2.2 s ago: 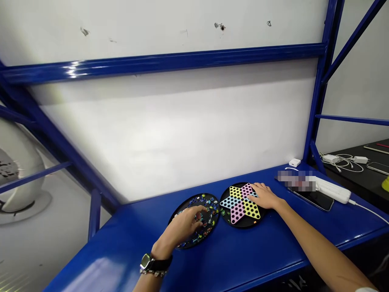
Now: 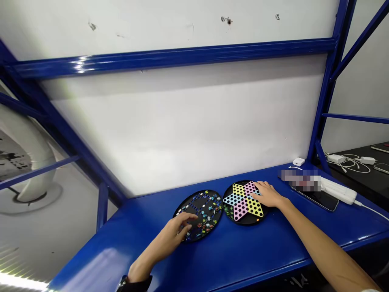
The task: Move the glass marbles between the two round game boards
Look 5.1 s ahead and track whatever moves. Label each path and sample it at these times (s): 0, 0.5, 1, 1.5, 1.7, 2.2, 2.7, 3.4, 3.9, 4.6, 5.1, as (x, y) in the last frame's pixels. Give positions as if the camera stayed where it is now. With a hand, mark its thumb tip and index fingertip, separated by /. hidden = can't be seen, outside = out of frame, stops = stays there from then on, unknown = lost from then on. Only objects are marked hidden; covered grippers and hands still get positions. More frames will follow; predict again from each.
red glass marble: hidden hidden (244, 211) (245, 221) (245, 221) hidden hidden hidden hidden hidden hidden
left hand: (191, 224)/(197, 219) (205, 225)/(209, 225) (241, 213)/(244, 212) (207, 219)/(212, 219) (214, 221)/(220, 222) (210, 221)/(213, 224) (207, 217)/(210, 222) (207, 219)/(209, 224) (202, 222)/(204, 224) (204, 227)/(210, 221) (207, 227)/(210, 226)
right hand: (251, 193)/(253, 182) (251, 193)/(253, 182) (252, 193)/(253, 182) (251, 193)/(252, 183) (252, 197)/(253, 196) (262, 219)/(257, 219) (257, 227)/(254, 221) (256, 220)/(256, 222) (242, 221)/(234, 210) (250, 234)/(241, 199) (249, 202)/(246, 192)

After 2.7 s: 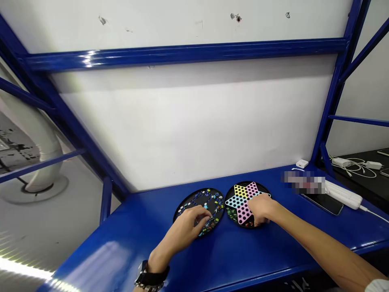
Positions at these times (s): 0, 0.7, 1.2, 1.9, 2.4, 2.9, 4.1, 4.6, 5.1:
green glass marble: hidden hidden hidden hidden (211, 224) (228, 215) hidden hidden hidden
left hand: (210, 215)/(212, 220) (210, 217)/(212, 222) (204, 221)/(207, 223) (206, 226)/(212, 220) (209, 226)/(212, 225) (227, 214)/(226, 218) (215, 212)/(219, 211) (210, 211)/(212, 208) (195, 213)/(192, 218)
right hand: (259, 227)/(256, 222) (258, 220)/(259, 222) (244, 221)/(236, 210) (252, 234)/(243, 199) (252, 203)/(249, 192) (253, 200)/(250, 193) (254, 200)/(250, 196) (254, 199)/(251, 200) (254, 198)/(252, 202)

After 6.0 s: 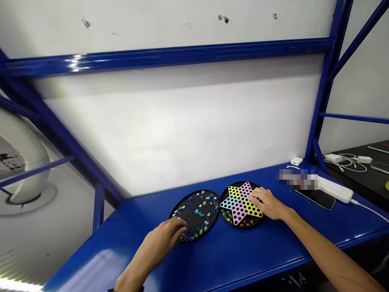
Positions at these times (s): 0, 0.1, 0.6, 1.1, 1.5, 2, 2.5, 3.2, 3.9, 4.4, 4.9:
small bunch of dark blue glass marbles: hidden hidden hidden hidden hidden hidden hidden (189, 237) (232, 196) (249, 184) (256, 184)
left hand: (186, 226)/(188, 231) (183, 232)/(185, 235) (195, 223)/(196, 227) (252, 220)/(254, 219) (226, 214)/(229, 210) (172, 230)/(175, 229) (180, 237)/(185, 233) (188, 238)/(193, 238) (232, 195)/(236, 186) (175, 218)/(176, 215) (190, 197)/(190, 196)
right hand: (250, 197)/(250, 205) (250, 197)/(250, 204) (252, 205)/(251, 192) (253, 206)/(250, 194) (253, 206)/(250, 194) (253, 220)/(252, 224) (249, 208)/(251, 209) (248, 205)/(248, 206) (229, 183)/(228, 196) (244, 177)/(244, 180) (253, 175)/(251, 180)

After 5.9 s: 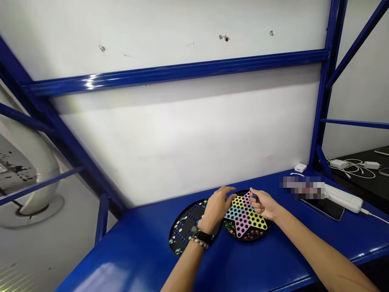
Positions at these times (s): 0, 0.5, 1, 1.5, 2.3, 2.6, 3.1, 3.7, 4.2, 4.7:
dark blue glass marble: hidden hidden (220, 212) (219, 210) (267, 206) hidden hidden hidden hidden hidden
yellow glass marble: hidden hidden hidden hidden hidden hidden hidden hidden (209, 234) (248, 197)
left hand: (236, 195)/(237, 190) (215, 207)/(217, 207) (218, 214)/(222, 210) (220, 211)/(220, 212) (267, 212)/(266, 212) (249, 206)/(252, 207) (205, 236)/(212, 224) (213, 235)/(219, 223) (208, 237)/(213, 234) (248, 198)/(251, 197)
right hand: (248, 188)/(252, 195) (254, 185)/(254, 191) (253, 185)/(262, 194) (250, 205)/(262, 214) (269, 188)/(269, 199) (264, 192)/(266, 205) (263, 196)/(267, 210) (262, 197)/(268, 211) (262, 198)/(268, 212) (265, 193)/(267, 208)

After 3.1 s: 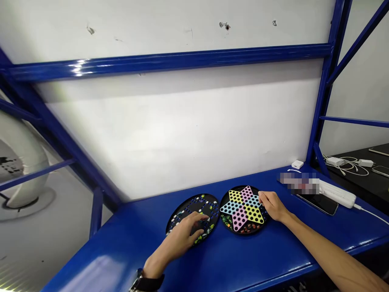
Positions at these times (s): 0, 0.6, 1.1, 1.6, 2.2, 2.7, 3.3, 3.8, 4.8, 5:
yellow glass marble: hidden hidden (205, 228) (245, 192) hidden hidden hidden hidden hidden hidden
left hand: (201, 230)/(208, 218) (209, 229)/(216, 217) (205, 231)/(209, 228) (245, 194)/(247, 192) (227, 191)/(231, 189) (190, 233)/(194, 227) (179, 222)/(182, 222) (175, 224)/(173, 229) (215, 201)/(215, 200) (214, 201)/(214, 199)
right hand: (259, 191)/(264, 205) (259, 192)/(264, 206) (258, 193)/(264, 207) (261, 189)/(264, 203) (261, 190)/(263, 198) (261, 196)/(260, 197) (260, 197)/(260, 197) (260, 197)/(259, 198) (260, 192)/(261, 197) (262, 188)/(263, 197)

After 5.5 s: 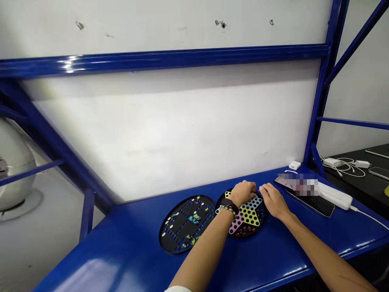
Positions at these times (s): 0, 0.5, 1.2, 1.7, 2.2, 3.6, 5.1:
pale glass marble: hidden hidden hidden hidden hidden (203, 231) (217, 202)
left hand: (255, 194)/(257, 191) (251, 192)/(256, 189) (200, 206)/(202, 207) (200, 222)/(202, 217) (198, 220)/(200, 217) (204, 233)/(203, 234) (217, 203)/(221, 200)

